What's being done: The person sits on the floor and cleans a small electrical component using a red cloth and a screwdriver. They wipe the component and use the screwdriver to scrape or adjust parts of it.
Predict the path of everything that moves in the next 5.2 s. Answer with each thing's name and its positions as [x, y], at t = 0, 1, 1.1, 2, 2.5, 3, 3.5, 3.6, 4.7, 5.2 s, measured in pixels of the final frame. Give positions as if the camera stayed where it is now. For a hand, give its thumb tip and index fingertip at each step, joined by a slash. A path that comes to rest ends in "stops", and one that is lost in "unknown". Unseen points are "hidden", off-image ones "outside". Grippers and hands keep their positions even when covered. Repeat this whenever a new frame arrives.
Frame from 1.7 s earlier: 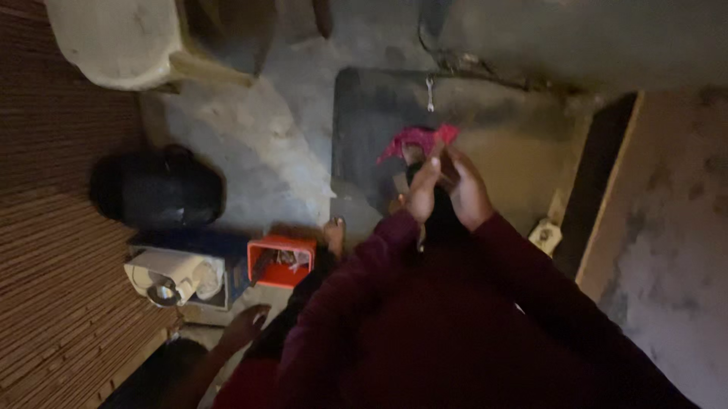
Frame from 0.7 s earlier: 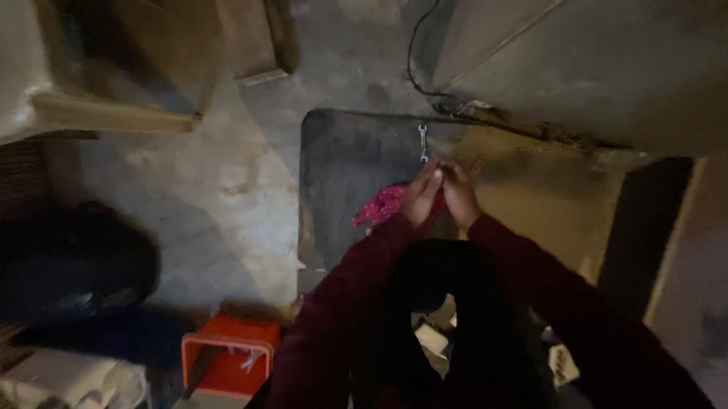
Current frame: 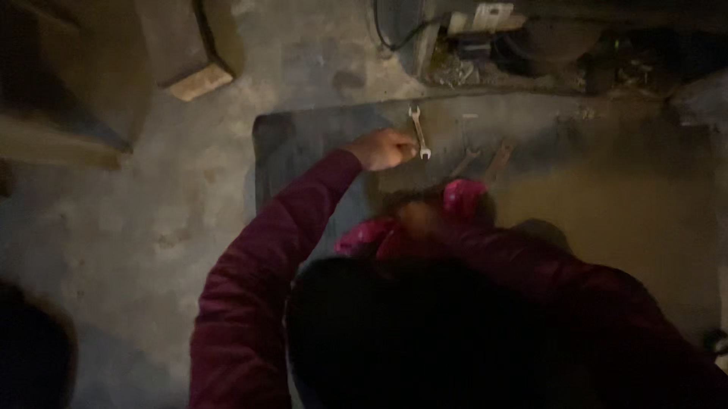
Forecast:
pink-red patterned cloth: [392, 231] [435, 133] [434, 128] [430, 108] [426, 103] [432, 109] [450, 103] [448, 99] [459, 97] [457, 103]
left hand: [412, 151]/[415, 148] [428, 132]/[431, 119] [432, 130]/[433, 112] [434, 129]/[433, 101] [435, 120]/[434, 102] [433, 127]/[431, 111] [445, 121]/[446, 106] [445, 117]/[445, 102] [450, 112]/[448, 100] [451, 109]/[448, 100]
right hand: [397, 225]/[398, 213] [436, 141]/[434, 120] [446, 130]/[437, 119] [447, 131]/[454, 116] [440, 128]/[450, 106] [441, 131]/[451, 109] [454, 127]/[462, 106] [452, 124]/[459, 104] [461, 114]/[462, 96] [465, 111]/[466, 96]

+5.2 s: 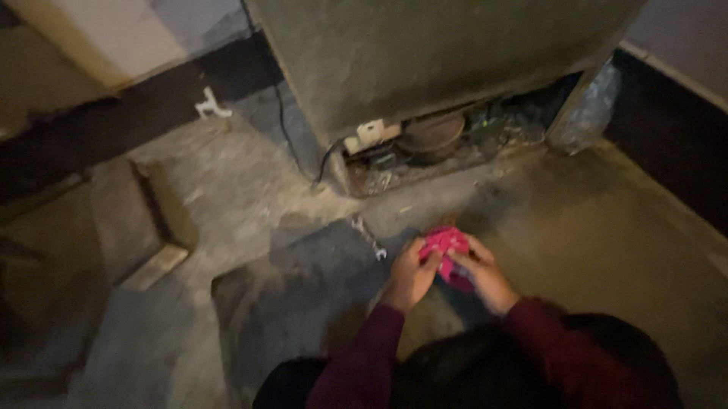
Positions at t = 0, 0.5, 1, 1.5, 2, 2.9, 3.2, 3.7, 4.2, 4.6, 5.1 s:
pink-red patterned cloth: [446, 249] [429, 248] [452, 226] [444, 232] stops
left hand: [438, 251]/[432, 243] [419, 247]/[413, 236] [448, 223]/[447, 213] [437, 236]/[435, 224] [439, 237]/[437, 225] [437, 238]/[437, 222] [434, 239]/[428, 229] [433, 240]/[428, 231] [434, 244]/[429, 233] [434, 246]/[427, 236] [433, 243]/[428, 229]
right hand: [453, 250]/[448, 236] [432, 246]/[429, 233] [453, 230]/[448, 216] [444, 238]/[444, 222] [445, 240]/[446, 223] [451, 245]/[452, 226] [447, 244]/[443, 231] stops

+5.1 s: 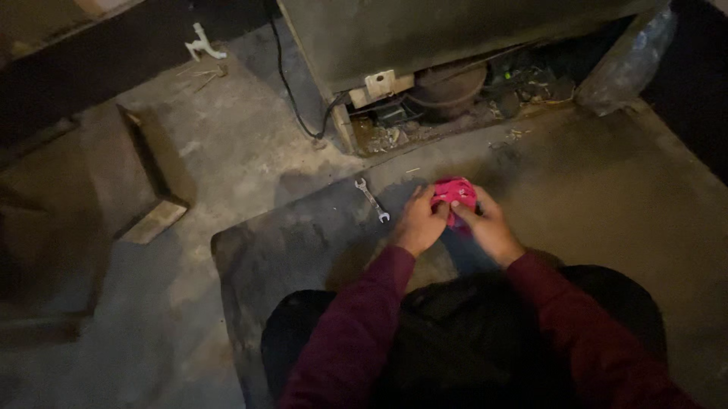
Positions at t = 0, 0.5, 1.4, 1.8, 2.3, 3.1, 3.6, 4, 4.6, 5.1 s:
pink-red patterned cloth: [455, 198] [456, 197] [456, 191] [460, 194] [457, 193] [455, 195] [454, 197] [454, 197] [454, 196] [452, 177]
left hand: [445, 204]/[439, 189] [449, 201]/[443, 192] [451, 191]/[444, 179] [451, 197]/[446, 187] [448, 197]/[442, 189] [447, 199]/[441, 190] [444, 203]/[440, 192] [446, 203]/[439, 193] [446, 201]/[442, 191] [444, 187]/[440, 170]
right hand: [456, 207]/[454, 192] [458, 203]/[459, 185] [463, 196]/[460, 179] [463, 198]/[457, 184] [462, 198]/[457, 186] [459, 201]/[455, 187] [455, 200]/[452, 188] [457, 201]/[453, 191] [457, 201]/[453, 191] [460, 189]/[458, 173]

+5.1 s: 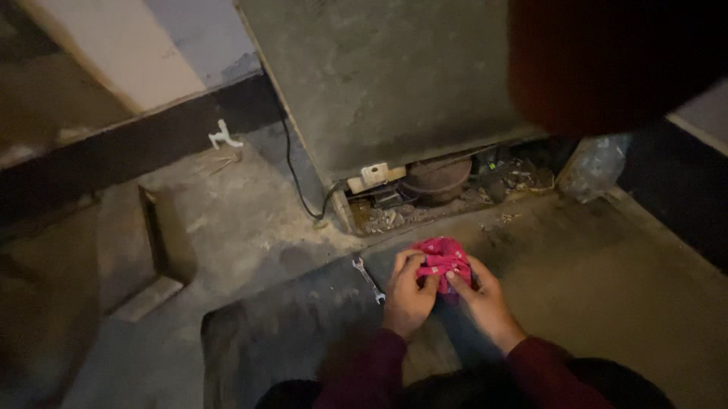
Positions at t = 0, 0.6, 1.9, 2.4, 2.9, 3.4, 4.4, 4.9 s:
pink-red patterned cloth: [442, 261] [429, 254] [365, 199] [371, 210] [371, 206] [378, 244] [370, 215] [365, 218]
black power cord: [288, 153] [288, 153] [291, 206] [283, 200] [285, 206] [282, 226] [291, 194] [298, 197]
left hand: [434, 271]/[431, 255] [401, 237]/[393, 216] [374, 231]/[374, 230] [376, 237]/[375, 238] [378, 237]/[377, 245] [389, 268]/[386, 270] [368, 233]/[374, 239] [371, 235]/[375, 240]
right hand: [450, 274]/[449, 257] [440, 243]/[445, 227] [359, 195]/[359, 192] [373, 204]/[370, 207] [373, 206]/[370, 221] [382, 238]/[374, 246] [375, 215]/[366, 218] [376, 210]/[365, 223]

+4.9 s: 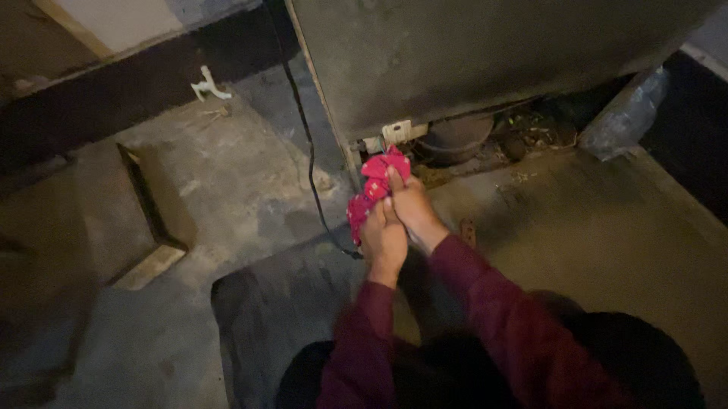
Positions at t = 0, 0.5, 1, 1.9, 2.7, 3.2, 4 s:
pink-red patterned cloth: [380, 182] [385, 184] [416, 152] [419, 179] [435, 213] [471, 211] [484, 207]
shiny silver wrench: [392, 266] [392, 266] [392, 266] [392, 266] [392, 266] [373, 255] [500, 251]
black power cord: [312, 165] [308, 146] [280, 143] [297, 82] stops
left hand: [390, 200]/[393, 205] [390, 194]/[396, 201] [374, 206]/[363, 194] [408, 208]/[394, 188] [403, 255]/[394, 246] [397, 260]/[394, 255] [421, 226]/[415, 223]
right hand: [392, 172]/[380, 187] [396, 175]/[383, 184] [418, 159]/[416, 152] [429, 193]/[425, 174] [469, 222]/[469, 204] [478, 223]/[518, 192] [437, 241]/[446, 230]

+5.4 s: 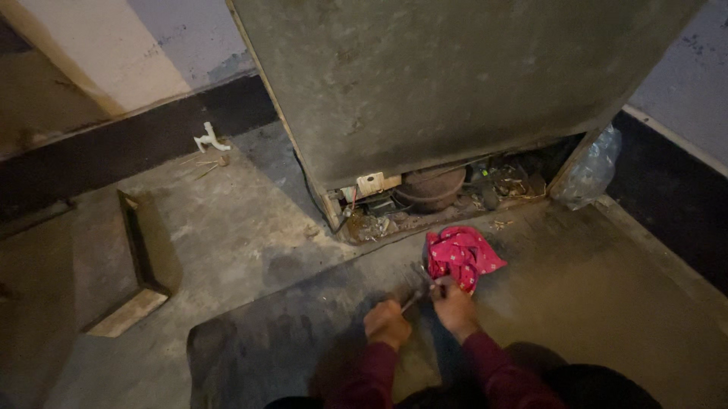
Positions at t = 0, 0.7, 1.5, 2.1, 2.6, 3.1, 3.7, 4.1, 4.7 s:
shiny silver wrench: [430, 281] [424, 272] [407, 237] [410, 234] [410, 240] [413, 234] [410, 249] [419, 288] [422, 266]
dark rusty wrench: [408, 302] [397, 290] [372, 240] [375, 232] [377, 231] [373, 230] [378, 256] [375, 284] [371, 271]
left hand: [398, 315]/[396, 313] [401, 300]/[394, 275] [382, 258]/[377, 249] [385, 255]/[379, 248] [387, 255]/[379, 245] [386, 255]/[378, 245] [388, 275]/[382, 262] [383, 287]/[381, 271] [382, 282]/[377, 258]
right hand: [433, 285]/[441, 281] [431, 278]/[423, 285] [412, 236]/[409, 248] [418, 239]/[414, 246] [415, 242]/[413, 247] [422, 239]/[417, 245] [416, 260]/[412, 259] [430, 292]/[431, 283] [430, 269]/[426, 262]

